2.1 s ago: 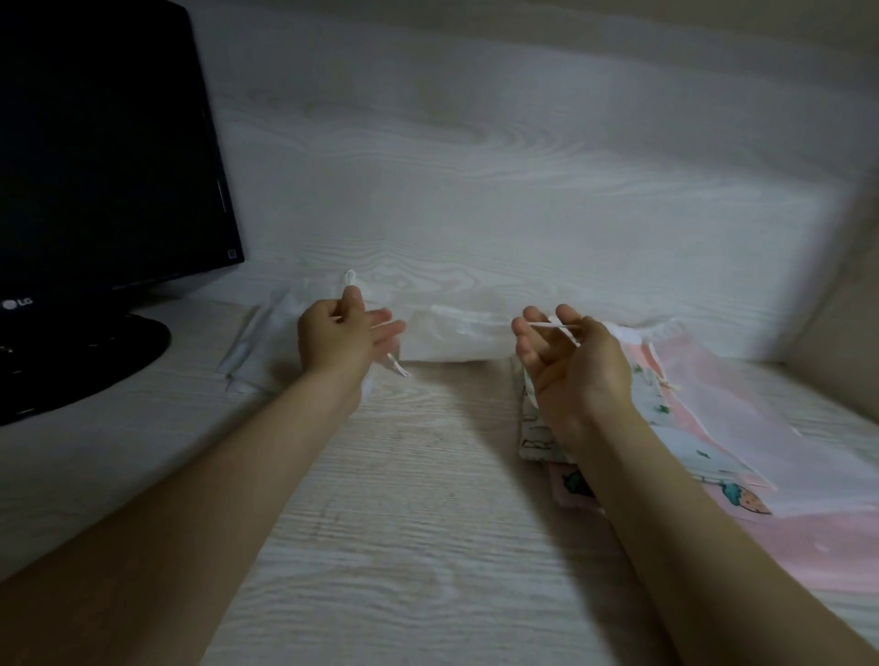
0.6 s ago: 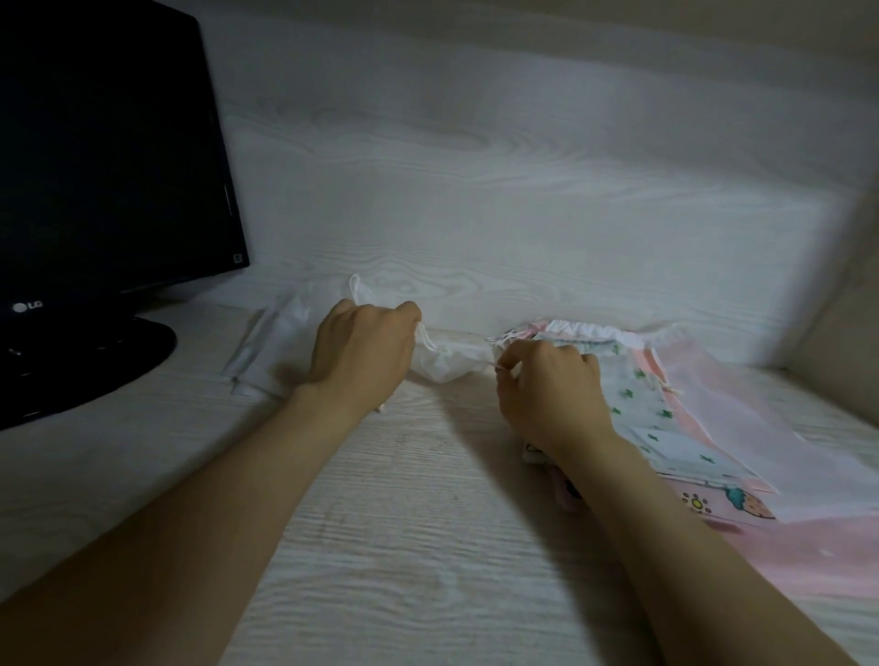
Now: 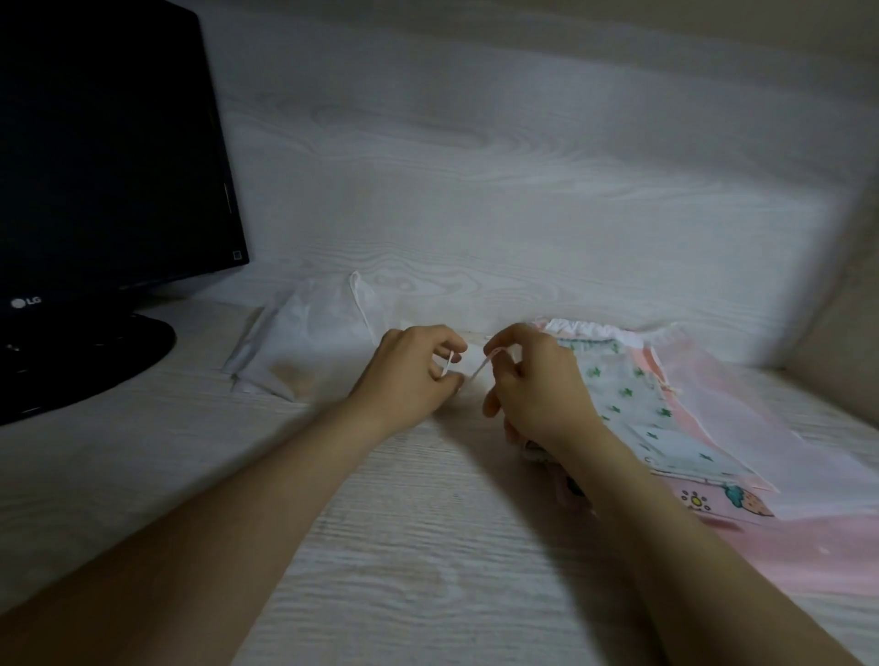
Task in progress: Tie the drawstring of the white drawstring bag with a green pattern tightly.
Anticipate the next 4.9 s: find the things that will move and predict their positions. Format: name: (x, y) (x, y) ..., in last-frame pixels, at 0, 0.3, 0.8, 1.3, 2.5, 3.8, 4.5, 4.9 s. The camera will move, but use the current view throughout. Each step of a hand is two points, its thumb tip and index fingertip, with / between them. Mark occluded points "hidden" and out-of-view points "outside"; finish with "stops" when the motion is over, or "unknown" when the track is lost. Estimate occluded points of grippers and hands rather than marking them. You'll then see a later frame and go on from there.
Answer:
translucent white drawstring bag: (470, 360) (469, 373) (468, 384) (476, 389) (452, 404) (448, 362) (470, 339) (467, 345)
left hand: (460, 377)/(464, 347) (467, 398)/(480, 348) (482, 404)/(502, 316) (472, 364)/(472, 373) (466, 367)/(461, 388) (401, 301)/(390, 312) (474, 353)/(442, 345) (459, 346)/(457, 356)
right hand: (508, 353)/(491, 353) (504, 330)/(492, 336) (476, 352)/(474, 376) (517, 334)/(504, 359) (457, 372)/(455, 367) (486, 339)/(473, 356) (495, 355)/(491, 371) (497, 348)/(488, 364)

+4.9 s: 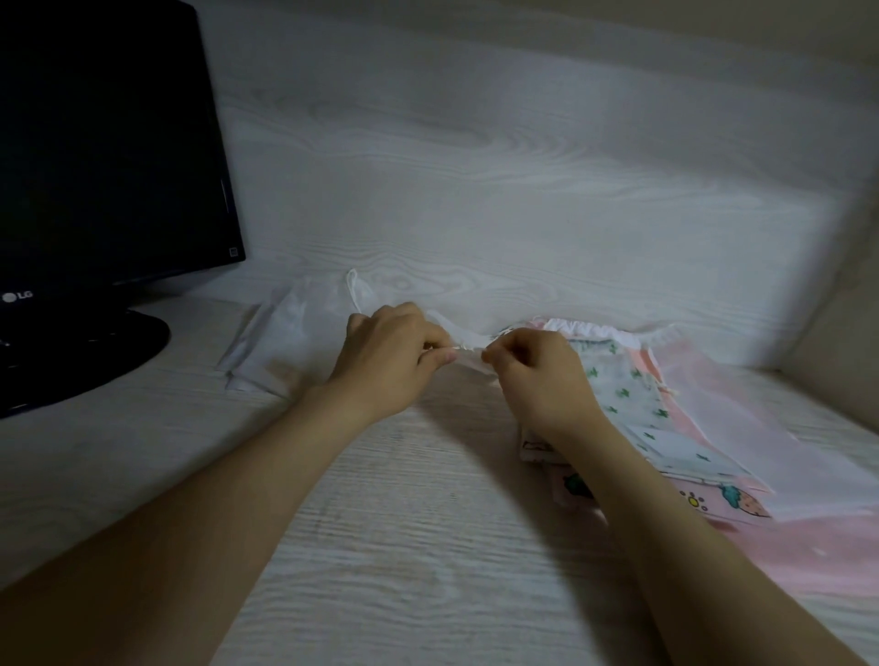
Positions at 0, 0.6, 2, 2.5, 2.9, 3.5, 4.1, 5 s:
translucent white drawstring bag: (464, 343) (468, 351) (472, 383) (475, 382) (478, 384) (481, 380) (466, 392) (461, 380)
left hand: (457, 344)/(454, 355) (437, 318)/(440, 341) (468, 337)/(468, 354) (458, 365)/(465, 378) (467, 380)/(473, 392) (465, 358)/(468, 377) (467, 366)/(470, 385) (452, 358)/(463, 353)
right hand: (494, 347)/(486, 363) (492, 333)/(498, 357) (486, 345)/(483, 357) (493, 360)/(496, 381) (486, 347)/(486, 375) (497, 336)/(519, 272) (464, 372)/(462, 368) (484, 364)/(471, 371)

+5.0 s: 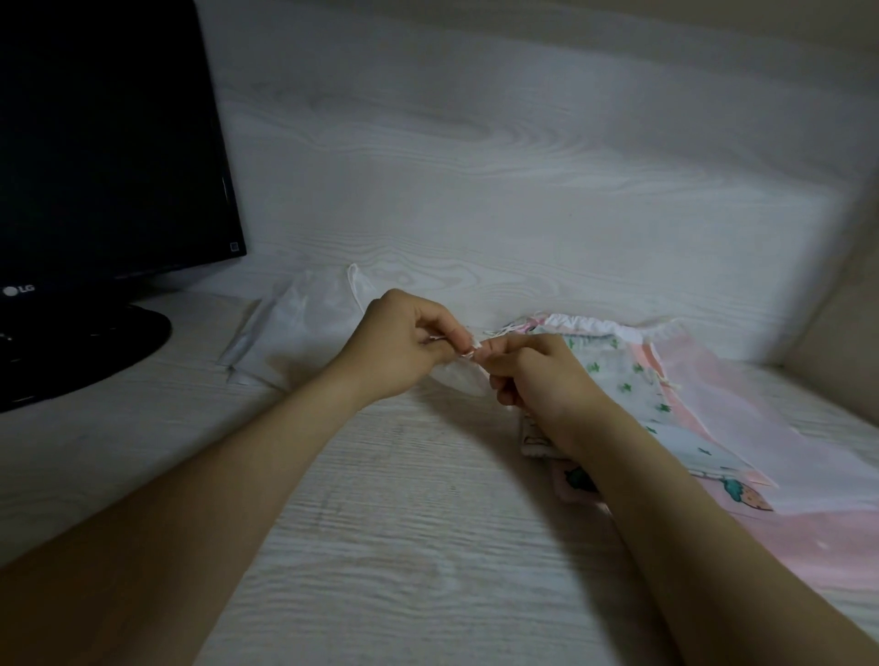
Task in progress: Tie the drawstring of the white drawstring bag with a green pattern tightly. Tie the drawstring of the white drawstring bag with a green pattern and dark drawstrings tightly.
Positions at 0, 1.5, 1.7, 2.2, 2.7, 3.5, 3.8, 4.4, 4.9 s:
translucent white drawstring bag: (461, 373) (452, 375) (450, 368) (459, 366) (471, 360) (469, 304) (417, 321) (366, 297) (309, 304)
left hand: (452, 352)/(464, 347) (436, 338)/(441, 347) (428, 331)/(407, 350) (435, 322)/(440, 326) (439, 309)/(442, 298) (437, 300)/(445, 299) (365, 276)/(366, 295) (409, 331)/(349, 325) (394, 361)/(359, 310)
right hand: (485, 357)/(471, 365) (468, 357)/(463, 361) (477, 359)/(476, 370) (501, 362)/(518, 378) (506, 343)/(512, 351) (551, 304)/(570, 256) (506, 330)/(514, 287) (469, 364)/(452, 337) (469, 371)/(450, 354)

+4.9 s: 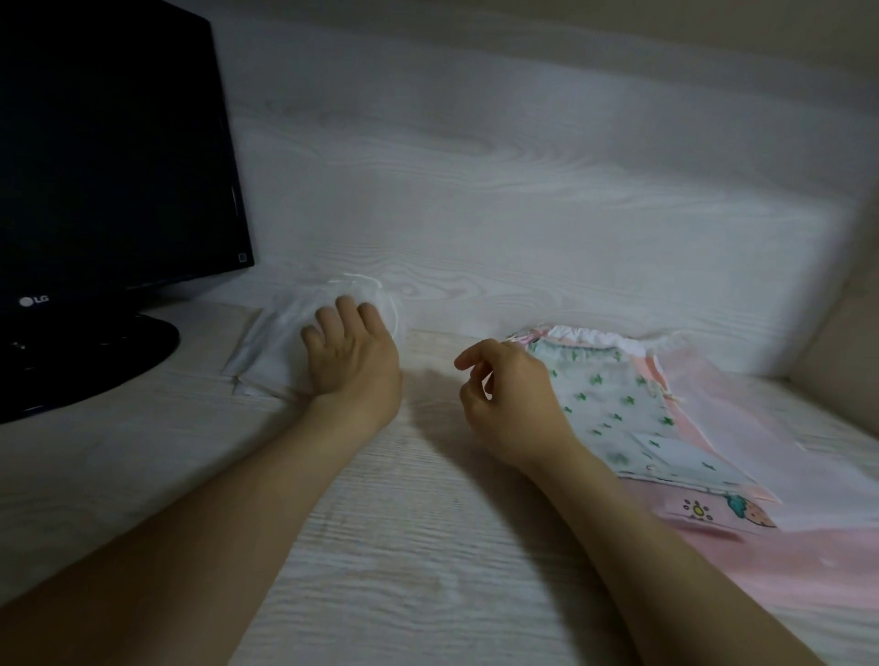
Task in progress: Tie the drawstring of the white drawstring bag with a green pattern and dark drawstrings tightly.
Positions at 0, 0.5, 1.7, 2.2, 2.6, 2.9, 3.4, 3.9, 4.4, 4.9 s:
translucent white drawstring bag: (319, 319) (321, 339) stops
white drawstring bag with green pattern: (614, 415) (633, 416) (488, 338) (479, 340) (500, 379) (503, 393) (476, 375) (471, 343) (464, 344) (462, 356)
left hand: (399, 371)/(365, 321) (478, 413)/(479, 408) (416, 321)/(419, 314) (399, 304)/(411, 305) (430, 337)/(416, 354) (432, 376)/(416, 382) (418, 358)/(402, 373) (406, 323)/(414, 323) (361, 292)/(366, 310) (369, 302)/(356, 291)
right hand: (474, 383)/(455, 366) (547, 402)/(550, 397) (529, 364)/(537, 362) (518, 366)/(526, 383) (545, 349)/(555, 337) (508, 354)/(520, 337) (460, 406)/(487, 385) (527, 343)/(529, 349) (550, 329)/(543, 329) (565, 325)/(554, 329)

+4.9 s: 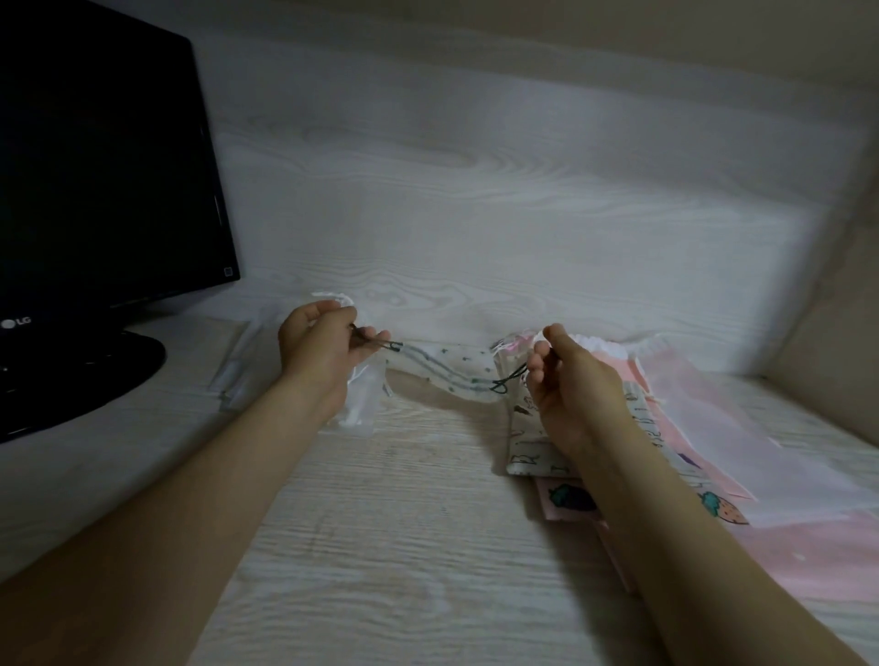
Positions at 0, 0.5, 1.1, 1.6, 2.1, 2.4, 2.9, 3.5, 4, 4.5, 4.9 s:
white drawstring bag with green pattern: (442, 371) (442, 372) (450, 375) (448, 373) (448, 382) (450, 379) (468, 388) (470, 383) (468, 374) (472, 400) (470, 414)
left hand: (354, 315)/(341, 304) (337, 308)/(336, 293) (390, 354)/(366, 381) (398, 342)/(374, 365) (388, 348)/(400, 348) (394, 333)/(405, 333) (451, 346)/(454, 320) (462, 397)/(465, 319) (460, 405)/(464, 336) (468, 418)/(493, 328) (459, 409)/(462, 352)
right hand: (547, 332)/(536, 337) (545, 353)/(520, 349) (549, 384)/(534, 375) (519, 362)/(526, 390) (509, 366)/(518, 374) (533, 379)/(527, 374) (492, 346)/(485, 349) (487, 379)/(478, 391) (476, 423)/(463, 406) (467, 376)/(464, 382) (496, 364)/(486, 365)

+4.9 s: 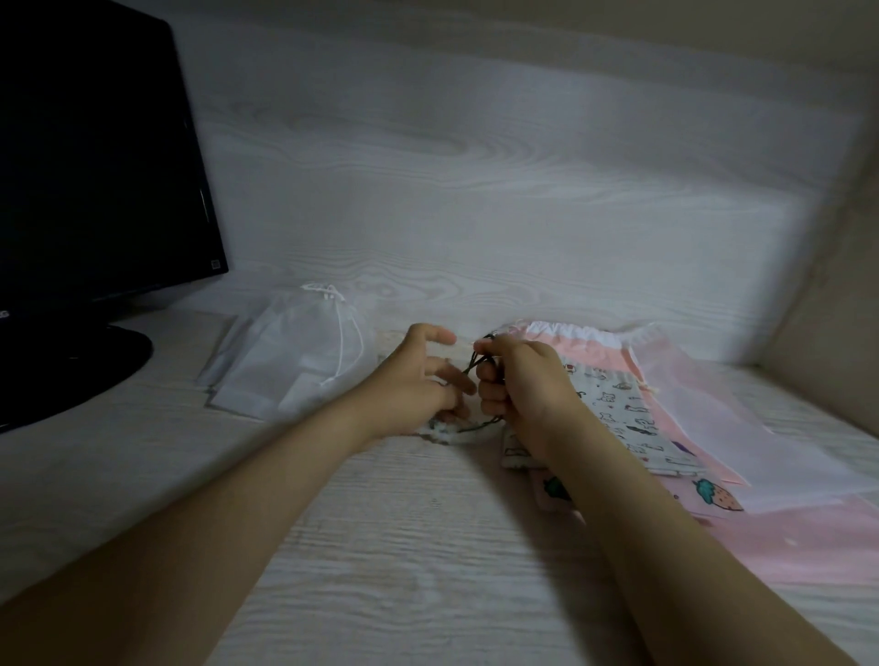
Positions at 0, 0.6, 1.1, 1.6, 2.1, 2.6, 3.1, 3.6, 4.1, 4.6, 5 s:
white drawstring bag with green pattern: (461, 405) (454, 394) (457, 391) (465, 406) (462, 415) (435, 410) (438, 408) (455, 399) (447, 393) (430, 391) (422, 398)
left hand: (451, 401)/(454, 343) (453, 354)/(455, 371) (429, 340)/(428, 348) (466, 353)/(479, 383) (468, 358)/(472, 391) (447, 358)/(450, 384) (438, 367)/(440, 353) (466, 372)/(474, 376) (443, 346)/(445, 365) (424, 289)/(407, 331) (431, 292)/(417, 312)
right hand: (487, 355)/(477, 355) (494, 354)/(475, 353) (533, 354)/(520, 356) (511, 328)/(486, 317) (491, 333)/(485, 315) (437, 369)/(442, 346) (457, 368)/(454, 368) (473, 351)/(460, 372) (466, 351)/(462, 372) (469, 351)/(462, 369) (443, 355)/(443, 372)

